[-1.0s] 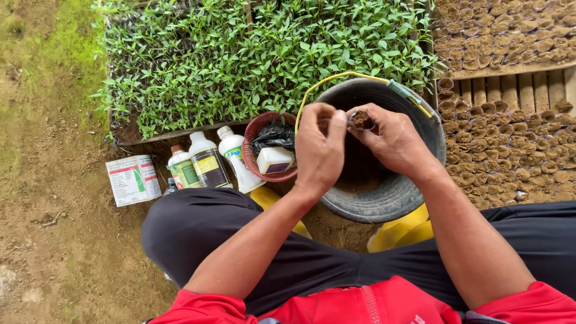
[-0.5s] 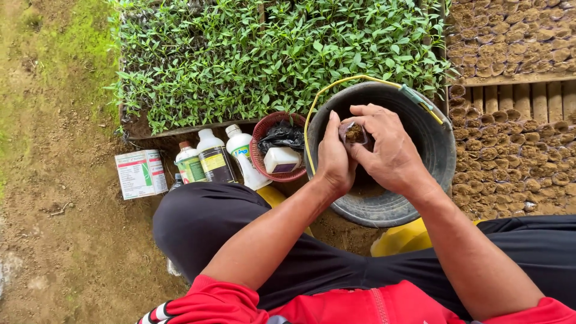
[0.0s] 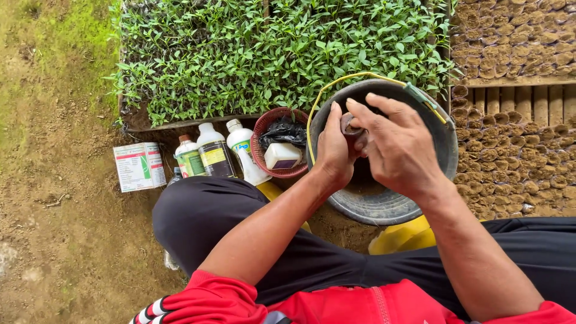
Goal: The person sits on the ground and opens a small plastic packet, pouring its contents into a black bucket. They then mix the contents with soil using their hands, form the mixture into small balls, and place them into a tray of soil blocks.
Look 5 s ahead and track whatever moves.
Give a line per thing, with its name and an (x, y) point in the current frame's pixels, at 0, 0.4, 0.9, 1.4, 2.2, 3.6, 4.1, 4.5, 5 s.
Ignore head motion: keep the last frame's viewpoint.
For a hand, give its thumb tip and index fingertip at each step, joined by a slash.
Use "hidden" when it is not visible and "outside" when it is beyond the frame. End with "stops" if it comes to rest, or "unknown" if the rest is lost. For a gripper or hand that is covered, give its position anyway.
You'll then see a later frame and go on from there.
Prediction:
small plastic seedling bag of soil: (352, 125) (348, 122) (342, 105) (349, 88) (330, 95) (390, 144) (387, 143) (389, 142) (374, 122)
left hand: (339, 104)/(363, 125) (331, 101)/(359, 125) (319, 85)/(357, 106) (329, 68)/(364, 89) (313, 74)/(335, 87) (380, 116)/(403, 145) (379, 117)/(397, 145) (376, 115)/(405, 137) (359, 100)/(382, 115)
right hand: (373, 130)/(350, 102) (372, 127)/(348, 112) (344, 178)/(340, 172) (343, 184)/(348, 183) (360, 130)/(369, 152) (444, 91)/(439, 126) (436, 96)/(429, 134) (439, 115)/(400, 130) (388, 147)/(387, 109)

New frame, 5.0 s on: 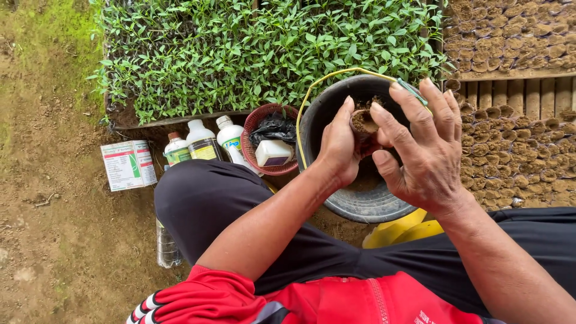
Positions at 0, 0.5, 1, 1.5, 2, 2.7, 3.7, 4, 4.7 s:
small plastic seedling bag of soil: (364, 121) (359, 120) (362, 119) (362, 118) (355, 119) (371, 146) (488, 73) (507, 81) (465, 85)
left hand: (348, 99)/(371, 115) (345, 95)/(361, 113) (344, 96)/(361, 114) (344, 94)/(365, 112) (340, 95)/(357, 115) (355, 117)/(370, 112) (334, 81)/(314, 74) (333, 87)/(307, 77) (339, 90)/(310, 78)
right hand: (375, 151)/(374, 111) (361, 151)/(365, 107) (354, 155)/(355, 114) (354, 153)/(353, 117) (357, 147)/(356, 111) (372, 141)/(362, 130) (501, 67)/(479, 67) (515, 77)/(504, 82) (468, 80)/(469, 84)

